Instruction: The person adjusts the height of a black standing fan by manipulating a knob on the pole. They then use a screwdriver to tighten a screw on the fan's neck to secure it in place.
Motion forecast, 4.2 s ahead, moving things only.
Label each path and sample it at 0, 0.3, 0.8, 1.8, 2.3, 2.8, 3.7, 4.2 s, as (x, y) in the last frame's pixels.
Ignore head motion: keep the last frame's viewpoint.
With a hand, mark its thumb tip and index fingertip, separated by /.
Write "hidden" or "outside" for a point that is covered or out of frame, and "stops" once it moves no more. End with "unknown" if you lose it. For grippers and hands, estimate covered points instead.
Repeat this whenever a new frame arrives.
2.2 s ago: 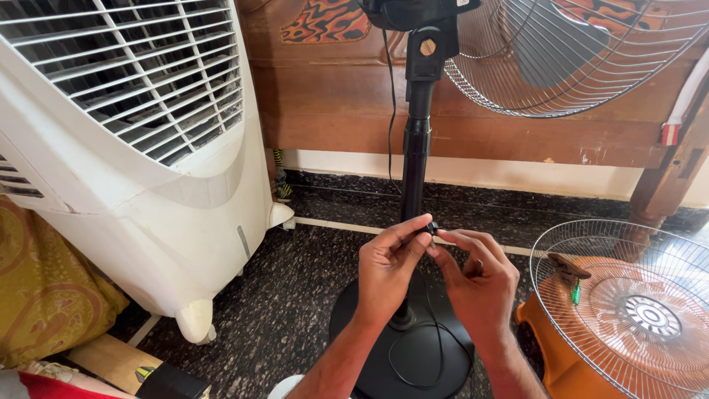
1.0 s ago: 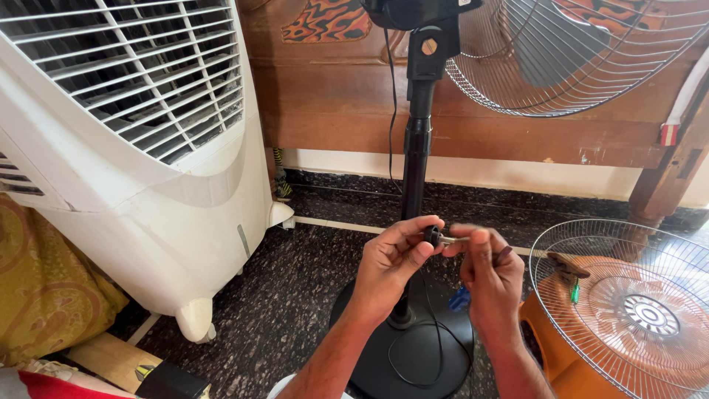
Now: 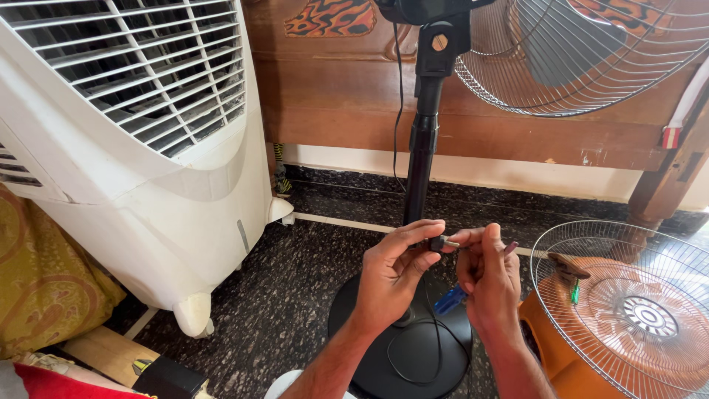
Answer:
black knob with threaded bolt: (439, 243) (433, 243) (418, 235) (376, 221) (375, 140) (396, 85) (401, 90) (402, 88)
blue-handled screwdriver: (471, 279) (473, 281) (467, 283) (452, 172) hidden hidden hidden hidden
left hand: (436, 255)/(440, 227) (432, 255)/(434, 228) (406, 233)/(424, 215) (364, 223)/(376, 206) (368, 144)/(371, 131) (390, 76)/(393, 70) (393, 87)/(399, 78) (394, 84)/(398, 76)
right hand: (497, 230)/(458, 242) (448, 246)/(448, 239) (434, 251)/(436, 244) (483, 118)/(464, 115) (398, 131)/(426, 129) (405, 130)/(423, 129) stops

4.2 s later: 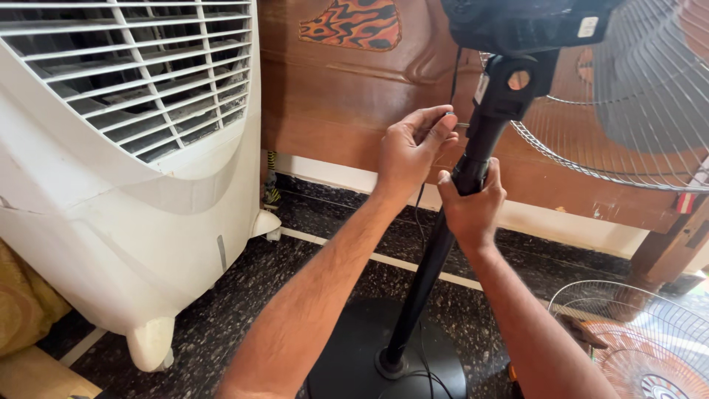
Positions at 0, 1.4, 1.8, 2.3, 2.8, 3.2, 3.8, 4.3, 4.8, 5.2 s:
black knob with threaded bolt: (456, 124) (459, 131) (465, 139) (453, 134) (461, 132) (460, 138) (454, 131) (458, 133) stops
black standing fan: (483, 140) (497, 149) stops
left hand: (451, 120)/(452, 109) (456, 140)/(473, 105) (457, 126)/(462, 90) (455, 122)/(452, 137) (455, 143)/(464, 115) (457, 126)/(451, 109) (458, 137)/(452, 120) (468, 133)/(464, 117) (455, 134)/(452, 128) (464, 152)/(462, 122)

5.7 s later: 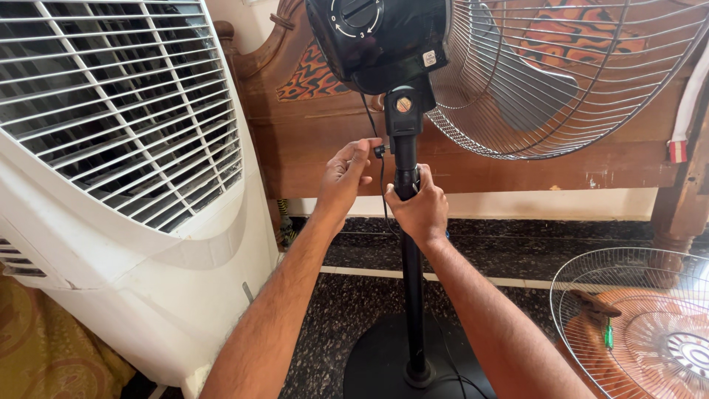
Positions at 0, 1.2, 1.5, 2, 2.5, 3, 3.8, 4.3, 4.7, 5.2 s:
left hand: (364, 144)/(381, 146) (380, 150)/(381, 135) (382, 160)/(386, 147) (373, 154)/(366, 129) (373, 202)/(379, 156) (376, 177)/(373, 123) (363, 187)/(373, 129) (376, 155)/(364, 136) (379, 137)/(384, 151) (380, 139)/(390, 150)

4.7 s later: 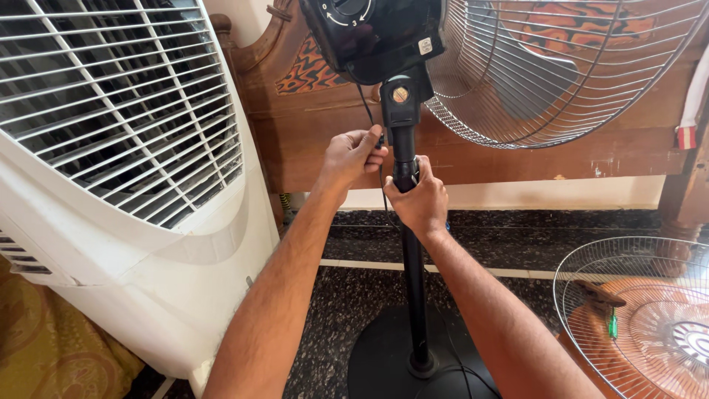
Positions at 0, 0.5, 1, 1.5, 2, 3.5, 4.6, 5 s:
left hand: (376, 129)/(382, 143) (377, 130)/(388, 142) (387, 147)/(384, 131) (391, 154)/(380, 138) (388, 150)/(372, 138) stops

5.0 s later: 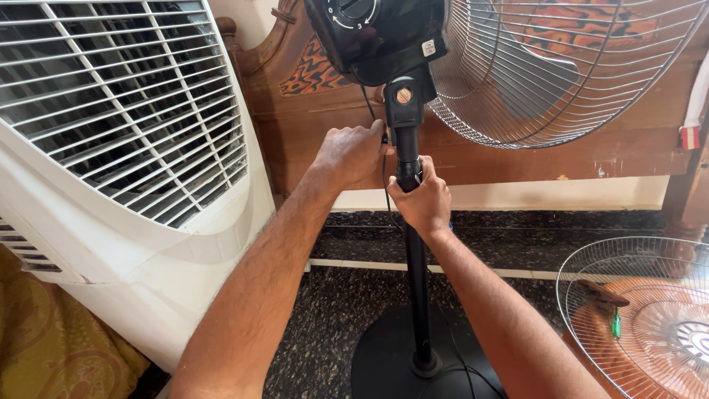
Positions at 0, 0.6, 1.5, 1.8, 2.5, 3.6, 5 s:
blue-handled screwdriver: hidden hidden hidden hidden (479, 339) (392, 199) hidden
black standing fan: (407, 145) (407, 146) (407, 144) (406, 143) (405, 137) (402, 129) (408, 128)
left hand: (394, 145)/(374, 137) (377, 143)/(375, 134) (400, 148)/(394, 146) (428, 144)/(423, 155) (423, 132)/(415, 148) (401, 141)/(414, 161) (423, 136)/(406, 143)
right hand: (393, 180)/(410, 166) (394, 181)/(411, 166) (390, 183)/(416, 159) (443, 228)/(454, 226) (502, 294)/(486, 292) (392, 145)/(380, 175) (451, 119)/(429, 90)

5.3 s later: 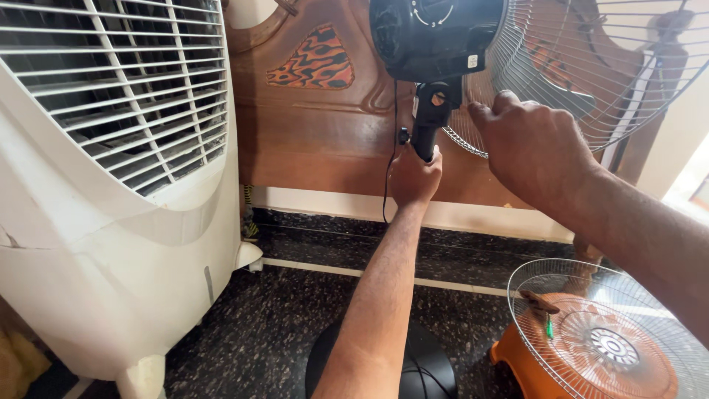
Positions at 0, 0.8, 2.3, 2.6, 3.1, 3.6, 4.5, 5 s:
blue-handled screwdriver: hidden hidden (478, 133) (483, 141) (489, 117) (448, 3) outside outside
right hand: (498, 129)/(475, 104) (495, 130)/(466, 100) (480, 154)/(469, 110) (483, 158)/(472, 115) (498, 130)/(520, 112) (440, 12)/outside (435, 3)/outside outside

